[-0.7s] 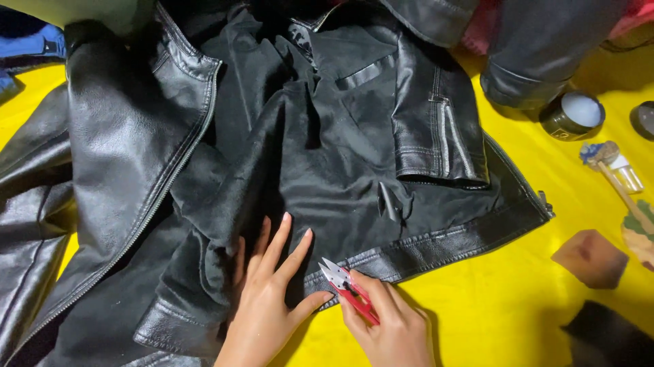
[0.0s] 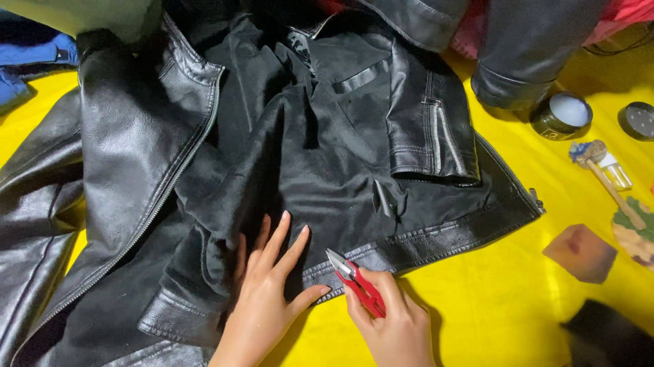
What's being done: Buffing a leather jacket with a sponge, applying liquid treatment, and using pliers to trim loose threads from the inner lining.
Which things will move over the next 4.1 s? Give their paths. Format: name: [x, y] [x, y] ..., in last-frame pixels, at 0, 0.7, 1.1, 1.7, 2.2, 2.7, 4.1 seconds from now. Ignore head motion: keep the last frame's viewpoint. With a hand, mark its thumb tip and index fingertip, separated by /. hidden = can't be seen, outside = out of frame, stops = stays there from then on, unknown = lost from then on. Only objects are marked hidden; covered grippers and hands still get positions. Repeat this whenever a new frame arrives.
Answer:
red thread snips: [357, 282] [368, 291] [367, 291] [369, 290] [379, 285] [390, 267] [390, 275]
left hand: [326, 292]/[307, 231] [334, 291]/[332, 240] [333, 294]/[329, 234] [334, 296]/[309, 221] [333, 292]/[318, 224] [335, 233]/[317, 225] [325, 230]/[317, 236]
right hand: [351, 290]/[362, 278] [362, 296]/[374, 285] [363, 291]/[374, 285] [364, 290]/[374, 285] [369, 292]/[387, 278] [378, 278]/[389, 267] [380, 282]/[394, 271]

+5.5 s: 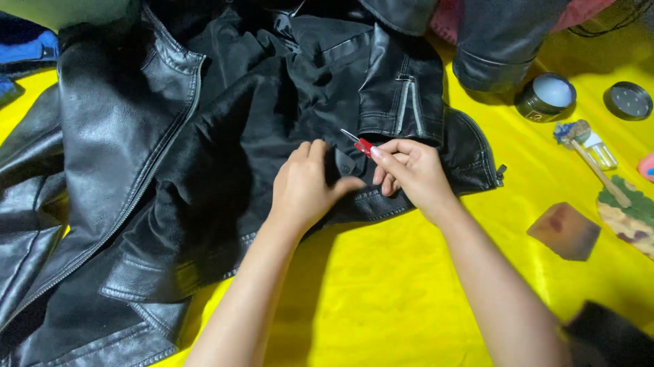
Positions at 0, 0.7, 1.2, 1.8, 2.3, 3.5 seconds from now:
red thread snips: [364, 147] [382, 194] [380, 193] [394, 179] [395, 181] [382, 200]
left hand: [354, 182]/[324, 159] [299, 159]/[309, 161] [320, 167]/[315, 132] [332, 182]/[319, 126] [333, 196]/[343, 187] [330, 174]/[319, 176]
right hand: [375, 153]/[372, 155] [375, 204]/[383, 188] [370, 208]/[382, 187] [384, 186]/[396, 180] [386, 187]/[397, 178] [377, 212]/[387, 196]

